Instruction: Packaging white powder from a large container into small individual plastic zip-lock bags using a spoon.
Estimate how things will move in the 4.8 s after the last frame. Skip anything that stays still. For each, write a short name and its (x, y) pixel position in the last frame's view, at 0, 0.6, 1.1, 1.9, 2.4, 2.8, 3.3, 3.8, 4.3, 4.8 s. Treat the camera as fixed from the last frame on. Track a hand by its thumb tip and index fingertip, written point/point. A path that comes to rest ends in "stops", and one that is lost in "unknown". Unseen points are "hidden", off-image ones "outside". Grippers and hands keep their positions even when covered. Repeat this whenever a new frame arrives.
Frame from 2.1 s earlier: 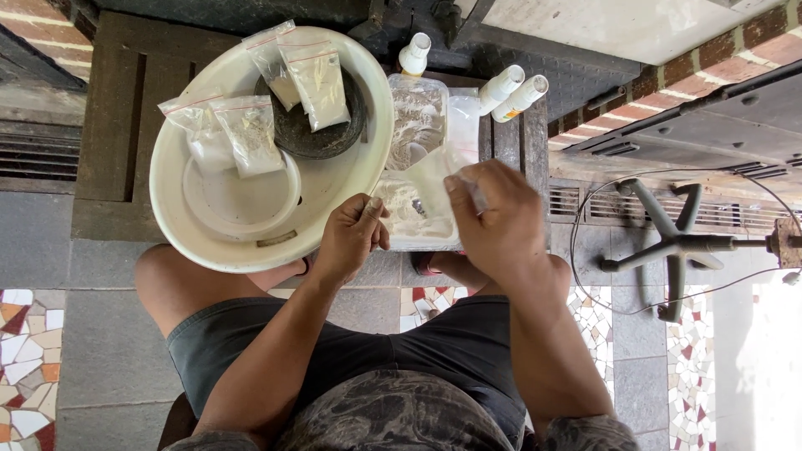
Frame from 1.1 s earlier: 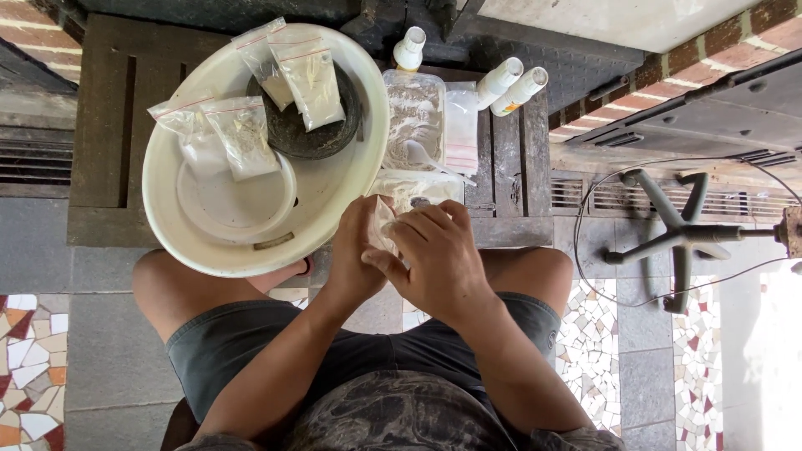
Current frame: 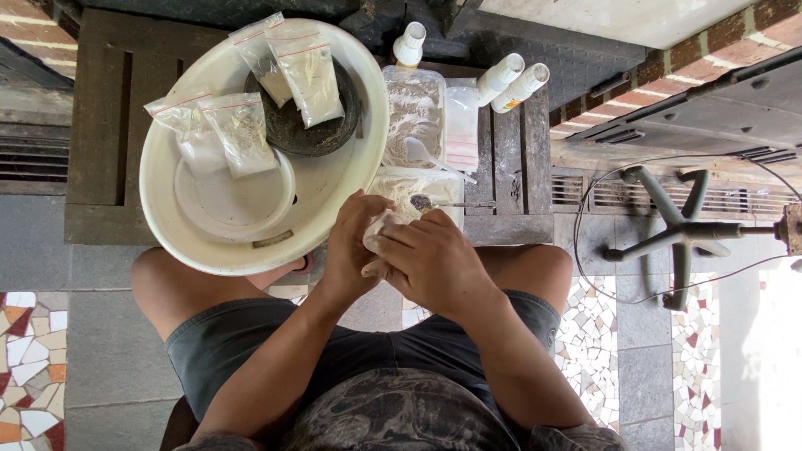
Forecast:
small clear zip-lock bag: (380, 229) (351, 216) stops
white plastic spoon: (436, 163) (443, 166) (428, 143) (429, 143) (430, 152) (443, 150) (447, 148) (443, 153) (440, 149) (450, 145)
left hand: (403, 242)/(390, 215) (381, 209)/(355, 197) stops
right hand: (366, 259)/(373, 251) (457, 181)/(467, 171) (441, 147)/(437, 141) (439, 149)/(437, 151) (440, 154)/(436, 156) (464, 146)/(457, 151) (464, 144)/(461, 147) (457, 150)/(454, 154) (455, 144)/(455, 148) (468, 143)/(467, 147)

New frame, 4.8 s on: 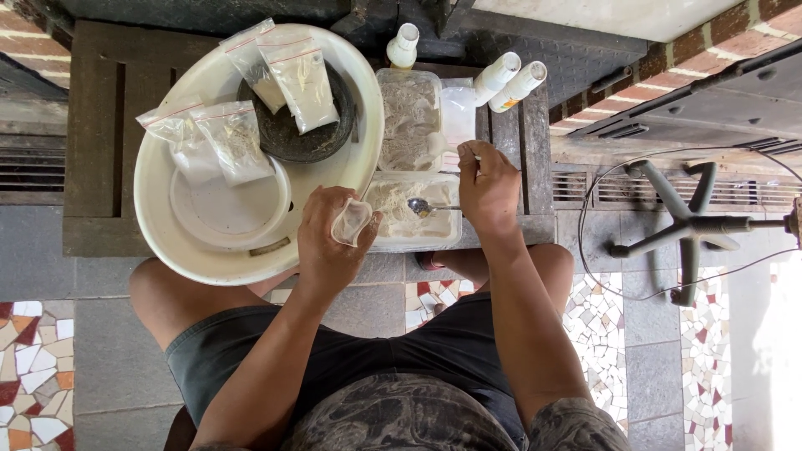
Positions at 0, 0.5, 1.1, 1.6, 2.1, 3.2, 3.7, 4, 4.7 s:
small clear zip-lock bag: (351, 222) (352, 223) (356, 225) (359, 226) (360, 225) (371, 228) (374, 230) (377, 231) (382, 231)
white plastic spoon: (446, 152) (446, 151) (442, 152) (438, 147) (451, 143) (436, 216) (422, 222) stops
left hand: (377, 215)/(353, 205) (381, 218)/(357, 205) (384, 222)/(360, 207) (383, 222)/(361, 209) (382, 221)/(359, 209) (388, 235)/(367, 204) (392, 233)/(371, 206) (397, 235)/(376, 206) (401, 237)/(382, 208)
right hand: (466, 147)/(466, 150) (472, 147)/(462, 152) (465, 151)/(457, 156) (464, 140)/(452, 142) (495, 142)/(477, 141) (491, 205)/(465, 212) (472, 208)/(453, 215) (465, 210)/(448, 215) (455, 214)/(440, 219)

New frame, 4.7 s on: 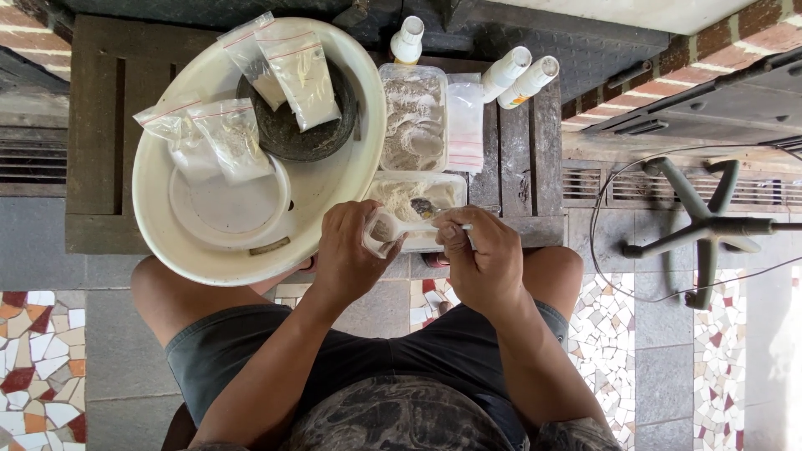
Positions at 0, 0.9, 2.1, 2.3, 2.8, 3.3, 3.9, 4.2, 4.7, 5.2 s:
small clear zip-lock bag: (380, 233) (373, 229) (375, 224) (376, 225) (376, 228) (374, 230) (374, 220) (373, 216) (386, 199) (378, 182)
white plastic spoon: (415, 227) (454, 144) (437, 123) (438, 122) (469, 166) (437, 222) (475, 161) (443, 143) (448, 137) (475, 138)
left hand: (399, 239)/(379, 210) (396, 228)/(373, 204) (393, 223)/(374, 201) (395, 222)/(374, 202) (399, 227)/(376, 207) (395, 232)/(374, 208) (396, 220)/(374, 199) (396, 217)/(374, 196) (404, 203)/(386, 178) (396, 187)/(378, 168)
right hand: (451, 220)/(436, 224) (493, 149)/(477, 147) (469, 122)/(454, 120) (471, 121)/(456, 119) (533, 162)/(509, 162) (493, 211)/(471, 218) (524, 170)/(510, 167) (474, 141)/(465, 139) (469, 136)/(461, 135) (525, 136)/(506, 135)

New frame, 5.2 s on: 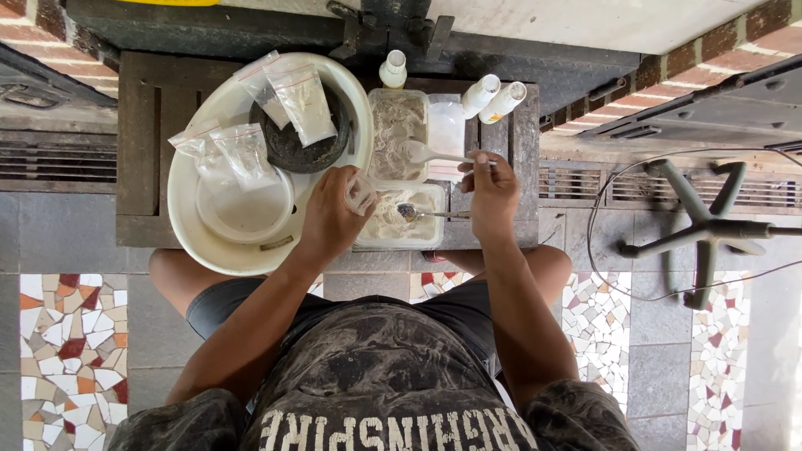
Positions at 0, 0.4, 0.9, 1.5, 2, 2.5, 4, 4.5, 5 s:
small clear zip-lock bag: (360, 193) (365, 189) (360, 183) (377, 180) (379, 188) (380, 192) (383, 173) (378, 190) (369, 192)
white plastic spoon: (442, 157) (420, 182) (435, 166) (412, 165) stops
left hand: (375, 197)/(358, 182) (377, 197)/(363, 172) (373, 192)/(356, 169) (386, 192)/(370, 170) (389, 220)/(366, 160) (349, 191)/(383, 182) (356, 191)/(361, 183) (344, 188)/(363, 187) (332, 184)/(345, 186)
right hand: (484, 156)/(468, 154) (468, 174)/(450, 178) (476, 173)/(462, 171) (373, 209)/(382, 181) (393, 201)/(399, 204) (387, 200)/(394, 204) (395, 193)/(420, 151) (390, 177)/(399, 180) (390, 196)/(387, 185)

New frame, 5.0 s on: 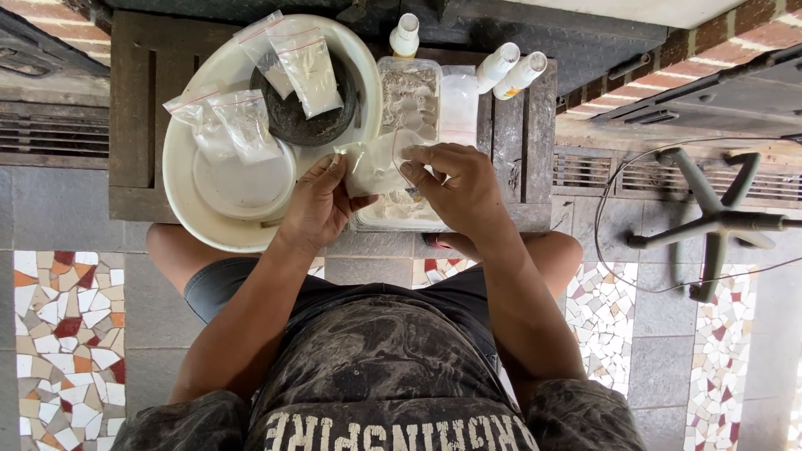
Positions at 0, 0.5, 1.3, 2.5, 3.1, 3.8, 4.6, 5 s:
small clear zip-lock bag: (380, 164) (362, 166) (349, 165) (351, 169) (354, 169) (358, 163) (348, 160) (351, 165)
white plastic spoon: (428, 133) (428, 133) (426, 121) (442, 123) (461, 123) (476, 142) (469, 122) (448, 136)
left hand: (340, 156)/(353, 159) (324, 147)/(339, 152) (312, 148)/(331, 150) (313, 154)/(332, 154) (316, 155)/(331, 157) (320, 148)/(333, 151) (309, 150)/(326, 151) (312, 154)/(330, 152)
right hand: (404, 166)/(401, 154) (441, 146)/(459, 135) (435, 134)/(439, 129) (451, 131)/(451, 126) (483, 128)/(474, 126) (500, 151)/(492, 154) (492, 134)/(484, 131) (461, 140)/(455, 137)

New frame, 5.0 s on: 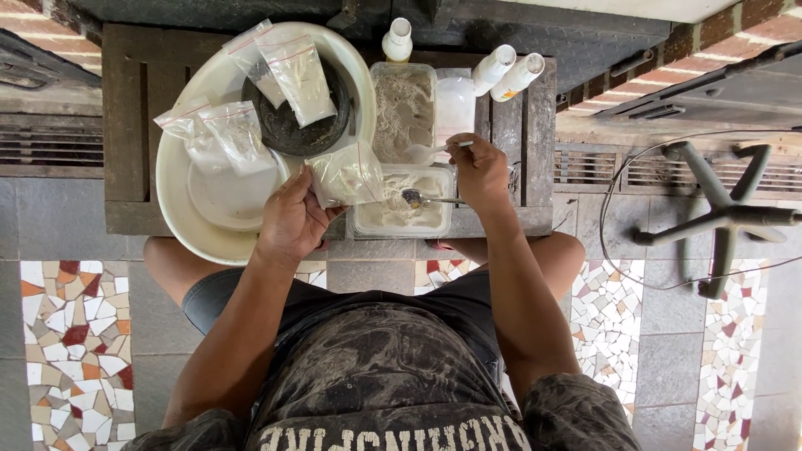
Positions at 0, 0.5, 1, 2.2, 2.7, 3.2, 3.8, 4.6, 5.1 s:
white plastic spoon: (439, 149) (439, 142) (454, 143) (433, 141) (428, 144) (441, 135) (445, 145) (456, 129) (440, 139)
right hand: (456, 147)/(450, 144) (459, 138)/(453, 138) (501, 133)/(488, 137) (453, 141)/(448, 137) (444, 141)/(438, 138) (468, 128)/(460, 128) (479, 132)/(470, 134) (493, 128)/(486, 126) (463, 136)/(456, 134)

